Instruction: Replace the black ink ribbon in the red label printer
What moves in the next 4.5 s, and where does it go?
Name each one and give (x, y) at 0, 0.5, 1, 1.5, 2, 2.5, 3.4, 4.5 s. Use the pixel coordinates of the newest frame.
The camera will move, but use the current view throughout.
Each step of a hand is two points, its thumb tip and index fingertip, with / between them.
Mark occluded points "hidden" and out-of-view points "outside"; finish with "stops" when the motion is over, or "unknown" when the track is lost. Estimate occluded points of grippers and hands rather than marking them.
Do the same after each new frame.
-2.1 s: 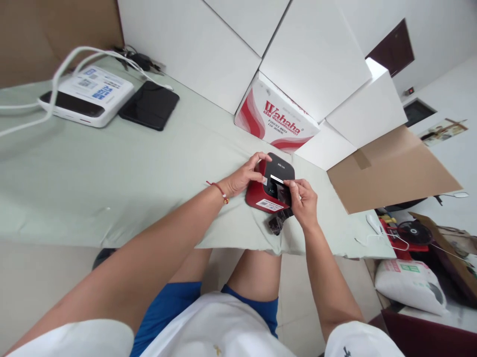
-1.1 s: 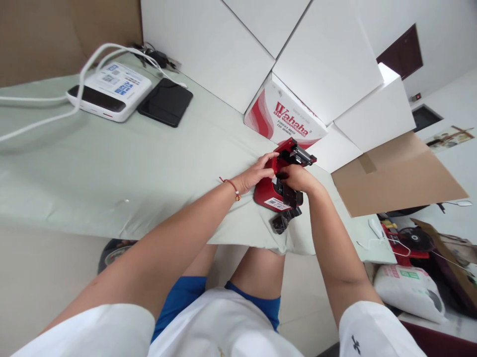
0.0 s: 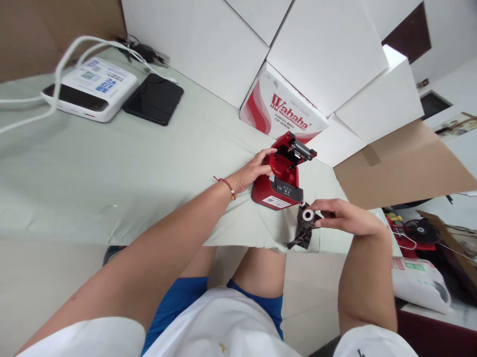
black ink ribbon roll: (306, 219) (284, 178) (283, 182) (282, 189) (285, 189) (286, 189) (283, 190) (281, 189)
left hand: (271, 174)/(278, 152) (271, 172)/(278, 150) (269, 174)/(282, 154) (274, 176)/(285, 163) (283, 194)/(291, 154) (286, 193)/(294, 153) (274, 183)/(280, 144) unknown
right hand: (312, 223)/(303, 217) (287, 175)/(278, 174) (280, 178)/(271, 179) (291, 205)/(282, 194) (321, 169)/(317, 154) (306, 174)/(294, 173) (294, 202)/(284, 197) (286, 190)/(283, 196)

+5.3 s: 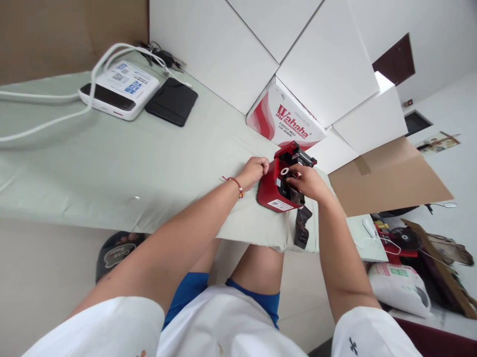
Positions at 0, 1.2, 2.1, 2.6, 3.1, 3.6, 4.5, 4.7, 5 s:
black ink ribbon roll: (302, 226) (317, 230) (287, 193) (290, 195) (290, 195) (290, 195) (288, 193) stops
black ink ribbon roll: (289, 181) (287, 227) stops
left hand: (266, 173)/(266, 172) (262, 176)/(263, 176) (264, 176)/(265, 176) (265, 176)/(265, 176) (271, 159)/(275, 160) (279, 176)/(284, 170) (276, 184)/(280, 149) (276, 182)/(279, 151) (274, 181)/(280, 157)
right hand: (289, 180)/(285, 175) (316, 222)/(309, 216) (282, 182)/(277, 185) (304, 153)/(297, 151) (304, 174)/(295, 175) (300, 181)/(289, 185) (299, 204)/(289, 202) (302, 182)/(295, 184) (283, 183)/(277, 179)

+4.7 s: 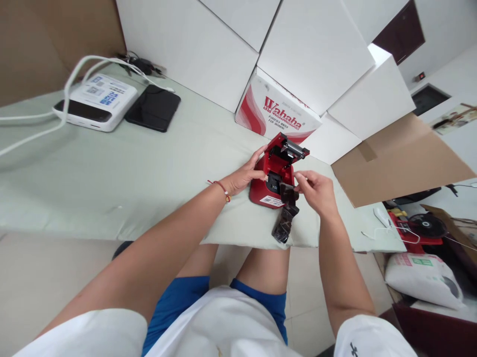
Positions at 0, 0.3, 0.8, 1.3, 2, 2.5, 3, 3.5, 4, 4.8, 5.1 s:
black ink ribbon roll: (283, 189) (282, 188) (316, 200) (307, 224) stops
black ink ribbon roll: (284, 225) (284, 225) (284, 225) (284, 225) (285, 218) (297, 185) (280, 185) (277, 183) (277, 185) (280, 191) (280, 191)
left hand: (267, 179)/(269, 146) (265, 178)/(271, 152) (266, 175)/(272, 148) (266, 175)/(272, 153) (266, 175)/(271, 154) (266, 175)/(271, 154) (265, 176)/(266, 153) (275, 207)/(288, 204) (276, 207)/(285, 207) (265, 184)/(275, 170) (264, 181)/(270, 164)
right hand: (294, 176)/(288, 179) (277, 179)/(271, 175) (322, 193)/(317, 191) (304, 205)/(300, 202) (292, 212)/(288, 204) (305, 185)/(297, 176) (278, 181)/(273, 179) (275, 181)/(268, 176) (293, 151)/(286, 152) (291, 180)/(280, 179) (290, 180)/(280, 179)

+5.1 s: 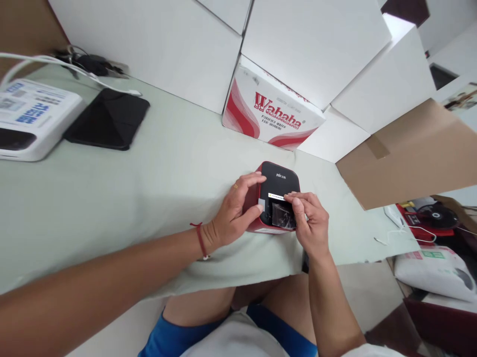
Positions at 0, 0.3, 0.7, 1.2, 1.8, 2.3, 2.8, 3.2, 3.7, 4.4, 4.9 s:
black ink ribbon roll: (306, 262) (306, 262) (306, 262) (306, 262) (306, 262) (310, 248) (329, 253) (279, 206) (280, 214) (284, 217) (284, 217)
black ink ribbon roll: (281, 214) (277, 215) (277, 216) (277, 206) (322, 208) (278, 248) stops
left hand: (260, 204)/(266, 181) (259, 201)/(257, 163) (259, 203)/(262, 161) (257, 201)/(264, 169) (259, 200)/(267, 170) (258, 200)/(266, 170) (259, 201)/(267, 170) (262, 201)/(266, 170) (262, 199)/(267, 170) (261, 195)/(264, 161) (260, 187)/(268, 169)
right hand: (293, 200)/(280, 197) (290, 222)/(280, 212) (291, 234)/(282, 225) (280, 188)/(274, 186) (338, 206)/(338, 193) (310, 217)/(312, 209) (334, 236)/(330, 225) (278, 193)/(270, 181) (270, 195)/(255, 186) (307, 179)/(297, 168) (297, 204)/(283, 201)

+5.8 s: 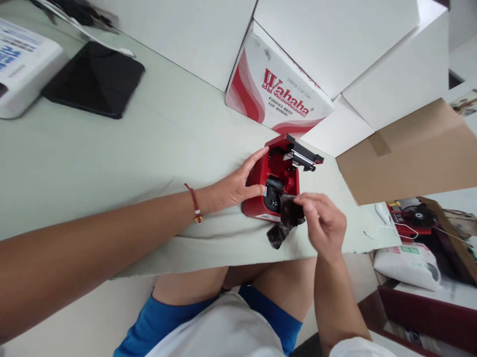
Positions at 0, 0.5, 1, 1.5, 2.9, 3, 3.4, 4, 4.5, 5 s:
black ink ribbon roll: (285, 201) (286, 198) (322, 224) (302, 239) stops
black ink ribbon roll: (278, 234) (278, 234) (278, 234) (278, 234) (283, 194) (283, 194) (281, 197) (281, 197) (281, 197) (282, 201)
left hand: (269, 189)/(270, 147) (266, 188)/(273, 154) (266, 188)/(272, 155) (266, 188)/(272, 155) (266, 187)/(274, 155) (265, 187)/(273, 155) (266, 188)/(273, 155) (267, 180)/(269, 144) (265, 178)/(274, 161) (265, 189)/(275, 160)
right hand: (303, 202)/(292, 203) (280, 186)/(270, 181) (334, 212)/(332, 207) (296, 214)/(292, 209) (279, 178)/(267, 182) (280, 181)/(267, 180) (310, 169)/(299, 167) (313, 167)/(298, 160) (300, 187)/(283, 188) (294, 225)/(281, 214)

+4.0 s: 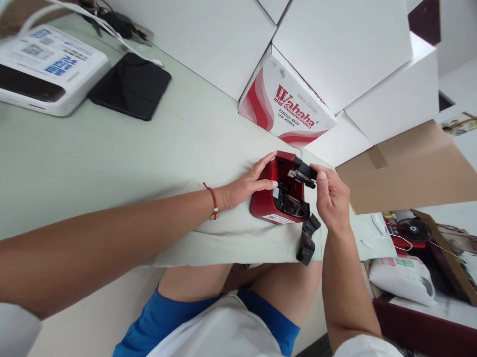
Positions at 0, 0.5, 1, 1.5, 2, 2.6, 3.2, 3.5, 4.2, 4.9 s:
black ink ribbon roll: (308, 238) (308, 238) (308, 238) (308, 238) (308, 238) (308, 238) (308, 239) (313, 247) (293, 204) (293, 204)
black ink ribbon roll: (288, 201) (288, 201) (290, 204) (291, 204) (290, 197) (344, 202) (287, 238) stops
left hand: (278, 185)/(280, 152) (277, 183)/(284, 168) (276, 192)/(285, 167) (273, 193)/(284, 165) stops
right hand: (320, 175)/(306, 168) (308, 193)/(290, 193) (301, 228)/(291, 216) (299, 228)/(292, 218) (291, 187)/(282, 180) (348, 202)/(344, 195) (311, 218)/(311, 213) (315, 238)/(310, 233) (289, 185)/(282, 181) (303, 163)/(294, 162)

